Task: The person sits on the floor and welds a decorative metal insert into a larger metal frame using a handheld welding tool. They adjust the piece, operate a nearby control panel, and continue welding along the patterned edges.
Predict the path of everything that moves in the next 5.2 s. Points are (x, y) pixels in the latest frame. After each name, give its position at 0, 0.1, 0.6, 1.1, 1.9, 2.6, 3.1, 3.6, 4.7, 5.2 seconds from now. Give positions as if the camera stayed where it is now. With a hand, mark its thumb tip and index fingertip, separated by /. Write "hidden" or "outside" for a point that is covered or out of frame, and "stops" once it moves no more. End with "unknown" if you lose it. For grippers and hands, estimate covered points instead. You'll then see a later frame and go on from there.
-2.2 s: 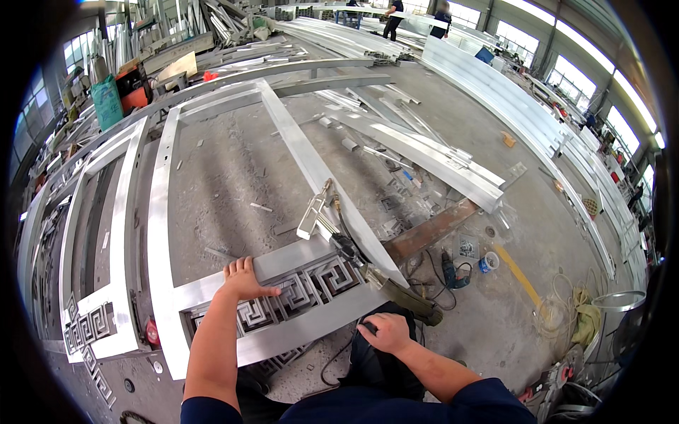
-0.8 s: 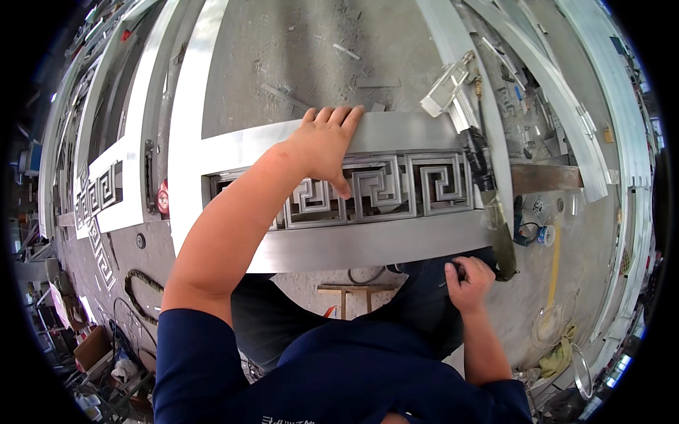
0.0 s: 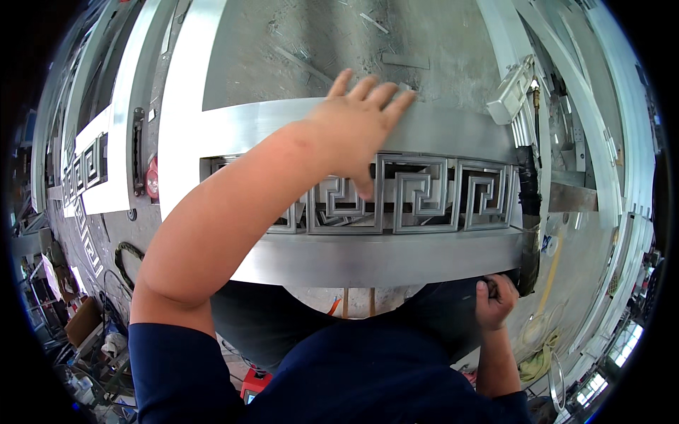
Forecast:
silver handheld laser welding gun: (511, 95) (511, 95) (515, 93) (618, 94) (416, 174) (412, 185) (419, 191) (460, 186) (425, 191) (425, 187)
left hand: (361, 183)/(406, 89) (344, 177)/(379, 82) (223, 58)/(177, 55) (222, 58)/(180, 52) (220, 56)/(177, 51) (219, 56)/(173, 55) (221, 58)/(178, 51) (322, 193)/(336, 95) (312, 194)/(339, 93) (312, 197)/(337, 94)
right hand: (482, 282)/(488, 277) (498, 274)/(506, 267) (513, 134)/(529, 112) (614, 151)/(609, 115) (480, 237)/(451, 180) (479, 244)/(451, 194) (478, 243)/(459, 183) (504, 244)/(479, 184) (467, 237)/(449, 178) (460, 234)/(441, 195)

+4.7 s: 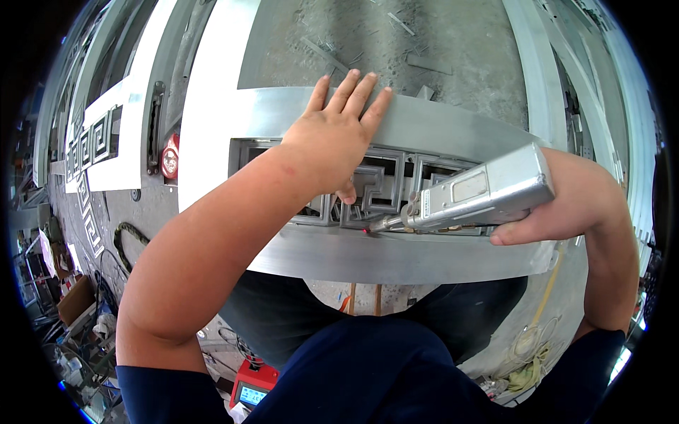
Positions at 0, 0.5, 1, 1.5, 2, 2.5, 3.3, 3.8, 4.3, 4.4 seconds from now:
silver handheld laser welding gun: (477, 194) (470, 189) (476, 188) (488, 193) (502, 213) (485, 215) (481, 219) (490, 220) (494, 220) (496, 221)
right hand: (501, 240)/(485, 184) (497, 237)/(478, 199) (501, 238)/(481, 196) (511, 240)/(498, 201) (526, 263)/(517, 206) (509, 261)/(504, 205) (503, 249)/(504, 223) (511, 262)/(509, 211) (517, 256)/(519, 215) (521, 255)/(523, 211)

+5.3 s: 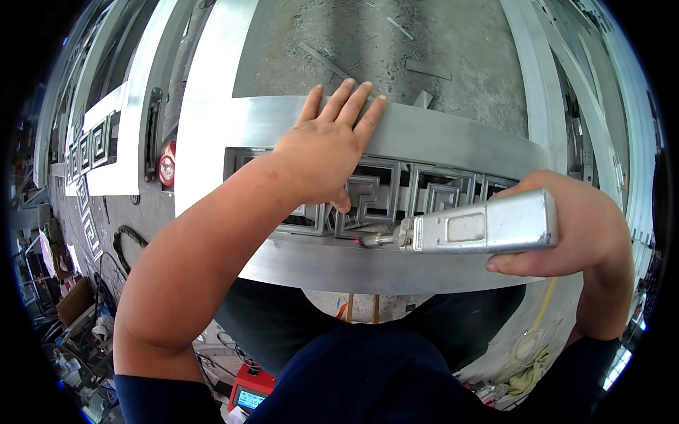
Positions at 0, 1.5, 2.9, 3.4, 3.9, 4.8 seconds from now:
silver handheld laser welding gun: (475, 226) (481, 242) (493, 224) (488, 221) (480, 217) (505, 221)
left hand: (337, 196)/(378, 97) (335, 198)/(375, 96) (237, 47)/(196, 55) (238, 45)/(196, 52) (237, 47)/(195, 55) (237, 50)/(196, 57)
right hand: (500, 271)/(502, 219) (514, 282)/(503, 249) (515, 264)/(506, 234) (511, 265)/(508, 210) (506, 259)/(509, 199) (527, 269)/(520, 234)

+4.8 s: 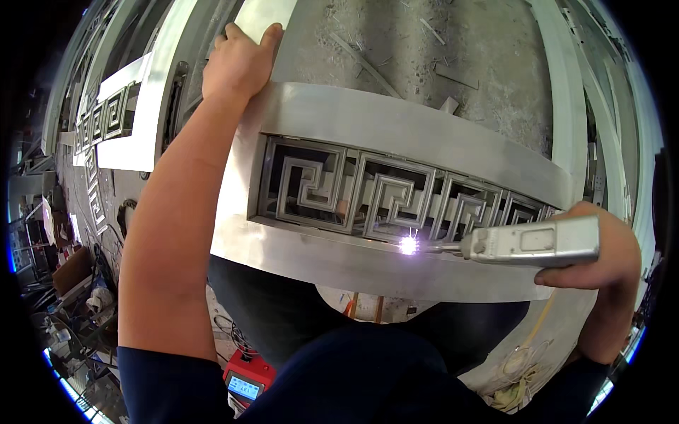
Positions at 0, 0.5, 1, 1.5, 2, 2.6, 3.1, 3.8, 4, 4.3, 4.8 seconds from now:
silver handheld laser welding gun: (528, 242) (550, 322) (476, 336) (476, 331) (477, 341) (595, 347) (466, 269) (461, 269) (544, 202) (392, 135) (345, 168)
left hand: (279, 30)/(232, 33) (279, 32)/(233, 34) (272, 185)/(218, 121) (272, 184)/(217, 120) (241, 161)/(214, 128) (408, 374)/(418, 348) (410, 396)/(394, 371) (395, 402)/(412, 373) (408, 369)/(417, 345) (410, 345)/(412, 338) (415, 342)/(414, 337)
right hand: (543, 290)/(540, 256) (522, 345)/(532, 330) (457, 358)/(469, 335) (458, 352)/(467, 331) (470, 366)/(469, 344) (577, 410)/(555, 364) (467, 342)/(451, 279) (482, 316)/(459, 269) (576, 315)/(546, 225) (386, 226)/(400, 157) (340, 236)/(347, 195)

